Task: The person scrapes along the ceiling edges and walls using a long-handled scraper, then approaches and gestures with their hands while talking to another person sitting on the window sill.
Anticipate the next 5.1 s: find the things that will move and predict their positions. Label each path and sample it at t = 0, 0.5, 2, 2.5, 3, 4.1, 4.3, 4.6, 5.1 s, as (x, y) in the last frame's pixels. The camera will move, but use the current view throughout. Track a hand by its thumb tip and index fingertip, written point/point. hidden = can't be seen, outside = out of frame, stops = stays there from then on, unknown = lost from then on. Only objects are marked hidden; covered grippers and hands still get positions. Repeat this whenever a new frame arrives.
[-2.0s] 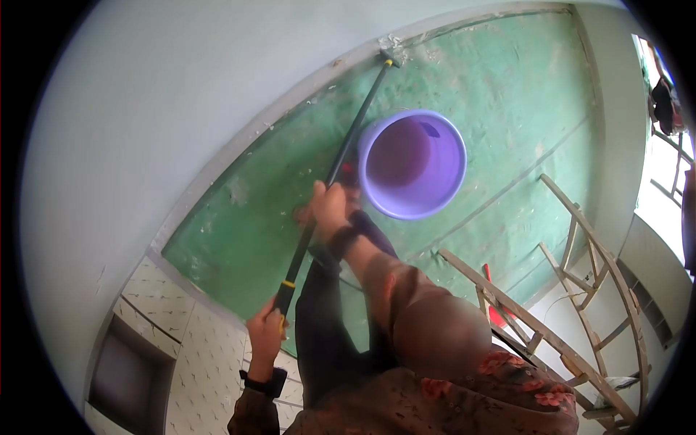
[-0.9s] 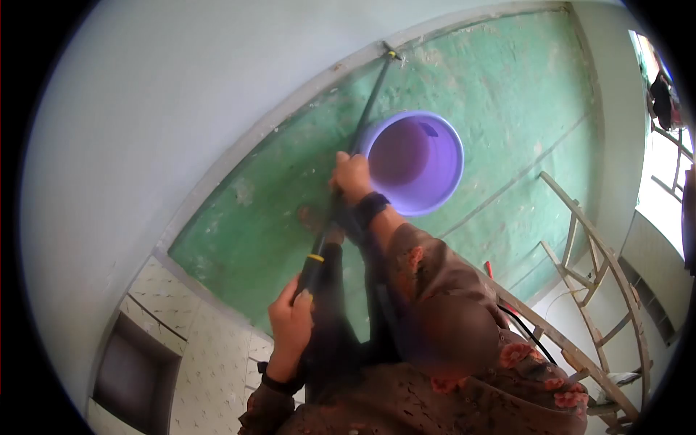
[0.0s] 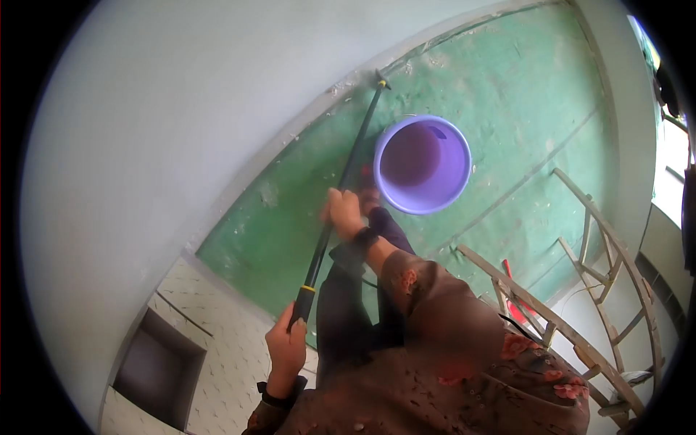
long-handled black and yellow scraper: (347, 171) (343, 154) (350, 154) (361, 164) (359, 162) (362, 151) (352, 166) (357, 164) (348, 164)
left hand: (298, 319)/(295, 303) (290, 310)/(280, 285) (309, 292)/(301, 275) (317, 301)/(308, 287) (320, 302)/(308, 288) (315, 288)/(307, 271) (311, 303)/(304, 287) (316, 306)/(308, 293) (312, 305)/(300, 289)
right hand: (332, 185)/(330, 194) (333, 160)/(323, 171) (346, 164)/(333, 178) (356, 174)/(343, 189) (354, 172)/(342, 187) (356, 162)/(342, 175) (348, 175)/(336, 190) (347, 174)/(336, 191) (341, 174)/(332, 185)

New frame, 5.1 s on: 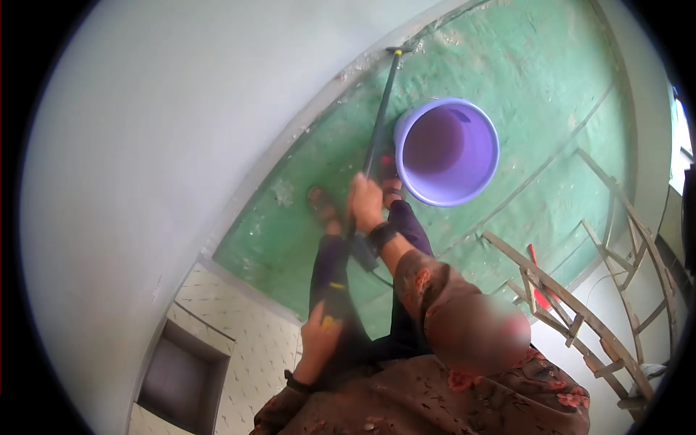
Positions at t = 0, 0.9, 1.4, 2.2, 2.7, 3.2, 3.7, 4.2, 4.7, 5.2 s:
long-handled black and yellow scraper: (370, 159) (410, 124) (409, 125) (413, 118) (411, 126) (409, 130) (425, 108) (399, 121) (335, 206) (379, 176)
left hand: (339, 319)/(325, 301) (368, 280)/(359, 260) (367, 280)/(359, 258) (377, 281)/(365, 260) (377, 293)/(360, 271) (372, 293)/(358, 272) (384, 267)/(375, 246) (363, 289)/(351, 265) (333, 385)/(321, 367) (354, 349)/(371, 337)
right hand: (362, 170)/(352, 183) (400, 127)/(390, 140) (398, 131)/(387, 145) (402, 131)/(391, 145) (399, 139)/(388, 154) (395, 141)/(386, 155) (413, 114)/(402, 127) (387, 127)/(376, 143) (323, 233)/(321, 247) (374, 179)/(374, 189)

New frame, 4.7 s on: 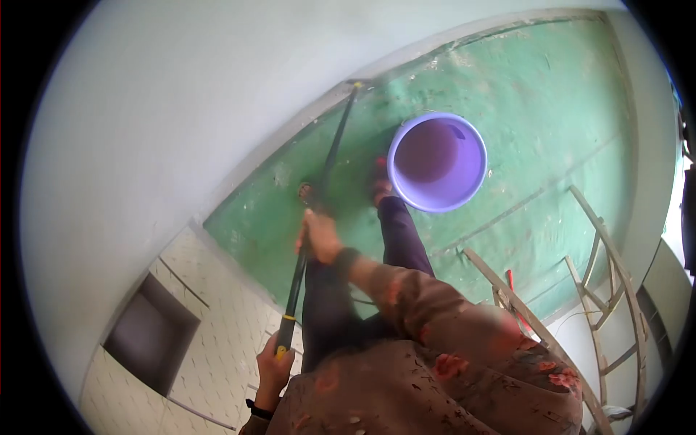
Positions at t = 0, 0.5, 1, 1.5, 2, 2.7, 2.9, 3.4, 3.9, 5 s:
long-handled black and yellow scraper: (323, 185) (364, 165) (323, 201) (277, 245) (286, 230) (302, 220) (305, 219) (290, 244) (287, 245) (314, 241)
left hand: (289, 346)/(281, 328) (314, 315)/(332, 308) (298, 318)/(308, 319) (267, 351)/(273, 356) (268, 336)/(277, 341) (278, 327)/(286, 333) (277, 326)/(282, 334) (279, 357)/(288, 361) (289, 357)/(297, 361) (349, 355)/(355, 344)
right hand: (309, 206)/(304, 219) (362, 169)/(361, 178) (326, 206)/(336, 209) (280, 243)/(283, 247) (297, 229)/(302, 227) (310, 220)/(316, 225) (311, 218)/(318, 221) (296, 253)/(307, 252) (291, 253)/(300, 252) (315, 255)/(324, 248)

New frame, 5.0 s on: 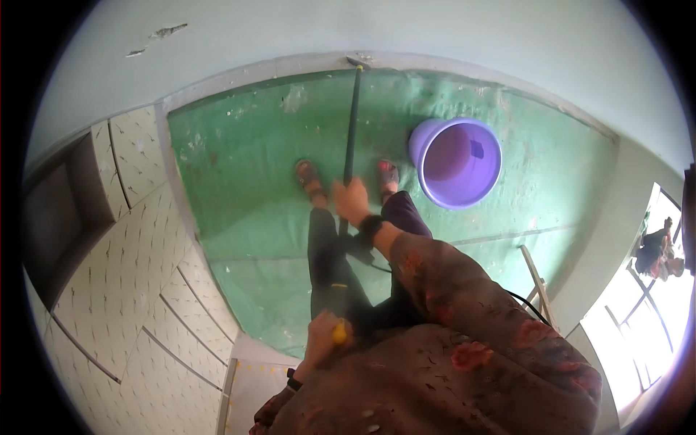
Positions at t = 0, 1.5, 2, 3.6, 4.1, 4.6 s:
long-handled black and yellow scraper: (349, 165) (391, 195) (497, 273) (548, 322) (544, 285) (582, 280)
left hand: (336, 319)/(340, 308) (394, 311)/(398, 309) (323, 365)/(328, 355) unknown
right hand: (334, 183)/(346, 181) (379, 213)/(383, 209) (472, 294)/(465, 300) (533, 331)/(527, 337) (533, 295)/(529, 294) (571, 289)/(571, 288)

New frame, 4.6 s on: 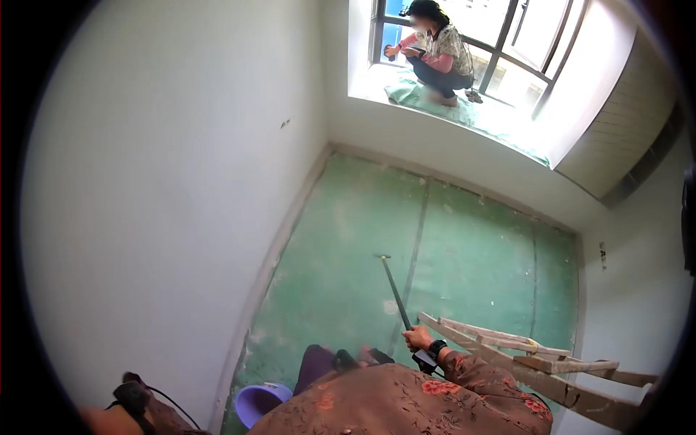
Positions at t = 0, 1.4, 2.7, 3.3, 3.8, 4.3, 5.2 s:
long-handled black and yellow scraper: (401, 309) (421, 268) (440, 212) (434, 182) (458, 174) (458, 139) (464, 146)
right hand: (403, 335)/(405, 333) (410, 271)/(411, 277) (418, 230)/(419, 237) (434, 223)/(440, 231) (475, 176)/(484, 181) (472, 136)/(478, 136) (482, 142)/(487, 142)

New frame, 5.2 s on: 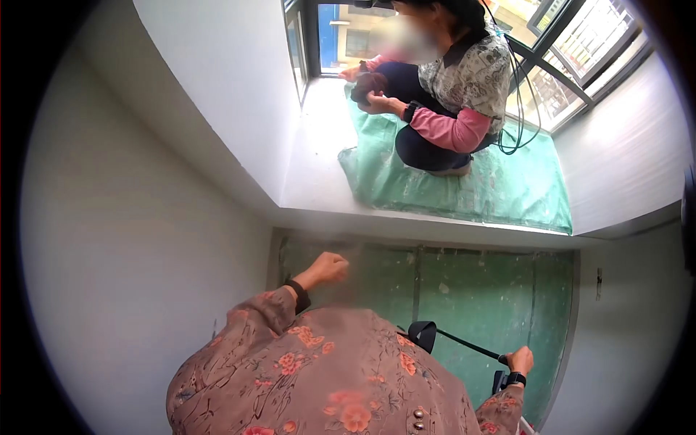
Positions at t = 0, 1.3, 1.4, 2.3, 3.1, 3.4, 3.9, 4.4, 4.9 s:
long-handled black and yellow scraper: (483, 350) (477, 362) (475, 363) (475, 371) (470, 392) (467, 396) (471, 394) (473, 390) (474, 389)
left hand: (346, 260)/(347, 265) (358, 246)/(359, 243) (372, 219)/(371, 209) (373, 270)/(370, 271) (389, 308)/(386, 304) (415, 324)/(416, 311) (467, 350)/(467, 338) (394, 317)/(393, 318) (402, 321)/(400, 321)
right hand: (510, 353)/(517, 354) (504, 369)/(511, 372) (503, 371)/(510, 374) (496, 387)/(504, 391) (484, 410)/(490, 415) (479, 414)/(485, 419) (485, 413)/(491, 417) (488, 407)/(495, 411) (491, 406)/(498, 409)

